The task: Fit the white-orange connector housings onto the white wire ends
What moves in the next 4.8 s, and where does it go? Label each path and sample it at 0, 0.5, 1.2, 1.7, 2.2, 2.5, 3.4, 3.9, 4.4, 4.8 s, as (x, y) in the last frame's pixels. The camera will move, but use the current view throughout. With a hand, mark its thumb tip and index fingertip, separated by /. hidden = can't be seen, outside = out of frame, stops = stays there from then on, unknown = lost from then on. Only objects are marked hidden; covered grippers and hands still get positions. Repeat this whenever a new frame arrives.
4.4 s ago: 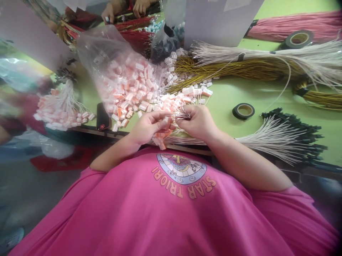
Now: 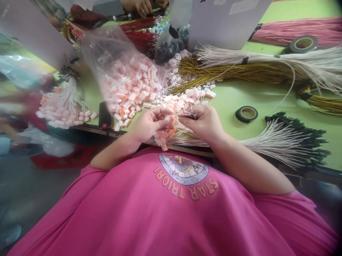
white-orange connector housing: hidden hidden hidden (145, 112) (167, 119) (166, 120) (169, 121) (171, 123) (165, 120) hidden
left hand: (172, 121)/(171, 114) (173, 124)/(173, 117) (144, 114)/(144, 106) (147, 115)/(149, 109) (171, 122)/(170, 115) (170, 121)/(170, 115) (170, 123)/(171, 117) (171, 126)/(173, 121) (163, 121)/(165, 116) (135, 101)/(137, 94)
right hand: (181, 119)/(186, 124) (183, 121)/(187, 126) (180, 115)/(183, 119) (182, 118)/(183, 120) (182, 120)/(181, 122) (182, 121)/(180, 125) (181, 123)/(179, 128) (179, 124)/(177, 127) (180, 116)/(179, 119) (183, 117)/(184, 116)

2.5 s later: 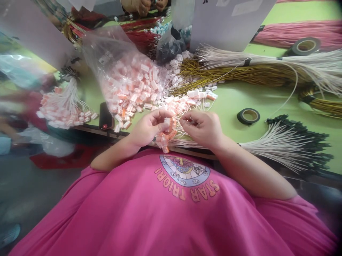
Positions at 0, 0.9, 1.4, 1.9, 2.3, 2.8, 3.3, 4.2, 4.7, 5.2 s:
left hand: (172, 124)/(171, 117) (171, 125)/(173, 119) (172, 128)/(175, 123) (164, 123)/(166, 117) (136, 102)/(138, 95) (170, 124)/(171, 117) (173, 123)/(175, 117) (174, 125)/(176, 118) (177, 125)/(179, 119) (173, 128)/(178, 122)
right hand: (183, 123)/(182, 127) (182, 125)/(181, 130) (181, 126)/(179, 129) (182, 118)/(180, 121) (184, 118)/(185, 118) (183, 120)/(183, 123) (182, 121)/(188, 125) (180, 118)/(190, 125) (178, 122)/(185, 126) (177, 124)/(186, 129)

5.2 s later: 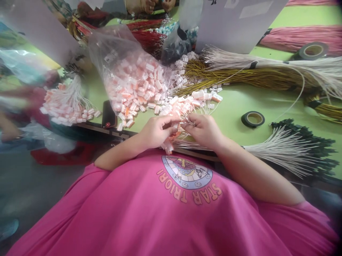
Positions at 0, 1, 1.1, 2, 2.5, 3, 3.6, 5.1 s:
white-orange connector housing: hidden (154, 118) (167, 119) (176, 121) (178, 123) hidden hidden hidden
left hand: (177, 128)/(182, 123) (157, 121)/(154, 116) (173, 124)/(169, 117) (179, 124)/(180, 117) (179, 126)/(183, 120) (130, 112)/(129, 109) (141, 115)/(142, 112) (182, 126)/(181, 120)
right hand: (182, 124)/(190, 130) (188, 120)/(188, 119) (188, 121)/(190, 123) (185, 120)/(192, 126) (185, 121)/(191, 128) (189, 116)/(190, 115) (186, 122)/(188, 123) (188, 122)/(190, 128)

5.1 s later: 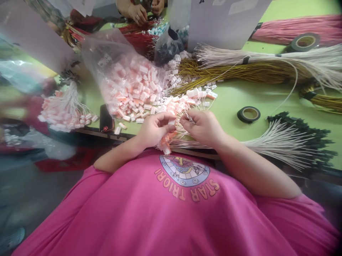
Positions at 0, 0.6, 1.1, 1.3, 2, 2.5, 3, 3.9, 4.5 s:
white-orange connector housing: hidden hidden hidden hidden (138, 111) (138, 114) (167, 124) (172, 124) hidden
left hand: (177, 126)/(176, 120) (176, 125)/(178, 121) (133, 117)/(132, 114) (135, 118)/(136, 116) (140, 111)/(143, 110) (141, 116)/(143, 114) (172, 127)/(173, 118) (173, 127)/(179, 120) (143, 111)/(146, 104)
right hand: (182, 122)/(185, 127) (179, 120)/(183, 127) (184, 114)/(184, 115) (183, 117)/(181, 115) (181, 121)/(184, 123) (179, 119)/(185, 125) (182, 124)/(184, 129) (180, 123)/(185, 129) (184, 114)/(181, 113)

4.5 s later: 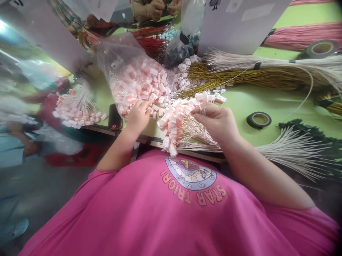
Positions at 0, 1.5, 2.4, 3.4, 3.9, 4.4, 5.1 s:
white-orange connector housing: hidden hidden hidden hidden (144, 113) (178, 123) (181, 127)
left hand: (152, 111)/(155, 104) (180, 125)/(182, 118) (183, 126)/(183, 120) (147, 116)/(150, 110) (147, 116)/(147, 111) (183, 126)/(184, 118) (182, 129)/(185, 123)
right hand: (194, 115)/(191, 114) (191, 126)/(191, 129) (189, 120)/(193, 126) (195, 115)/(193, 117) (192, 122)/(193, 122) (192, 124)/(193, 127) (188, 126)/(188, 132)

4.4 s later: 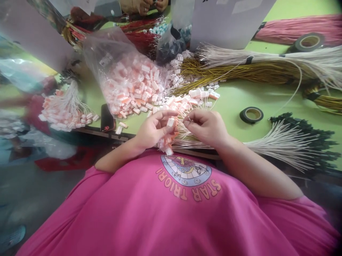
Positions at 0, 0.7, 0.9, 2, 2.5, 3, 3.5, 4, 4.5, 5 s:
white-orange connector housing: (123, 125) (123, 125) (123, 125) hidden (172, 122) (173, 122) (175, 124) (175, 126) (174, 125) hidden
white-orange connector housing: (119, 130) (119, 130) (119, 130) (119, 130) (119, 130) (119, 130) (119, 130) (119, 130) (119, 130) (138, 128)
left hand: (177, 126)/(177, 117) (176, 128)/(179, 122) (175, 127)/(178, 120) (133, 120)/(134, 118) (178, 127)/(177, 118) (177, 127)/(177, 119) (177, 129)/(180, 122) (177, 128)/(180, 122) (174, 128)/(180, 124) (119, 130)/(127, 125)
right hand: (185, 123)/(187, 126) (182, 125)/(183, 131) (181, 125)/(180, 129) (183, 122)/(182, 126) (185, 123)/(182, 128) (186, 124)/(185, 131) (185, 126)/(185, 131) (183, 125)/(181, 130) (180, 125)/(181, 131) (186, 119)/(184, 119)

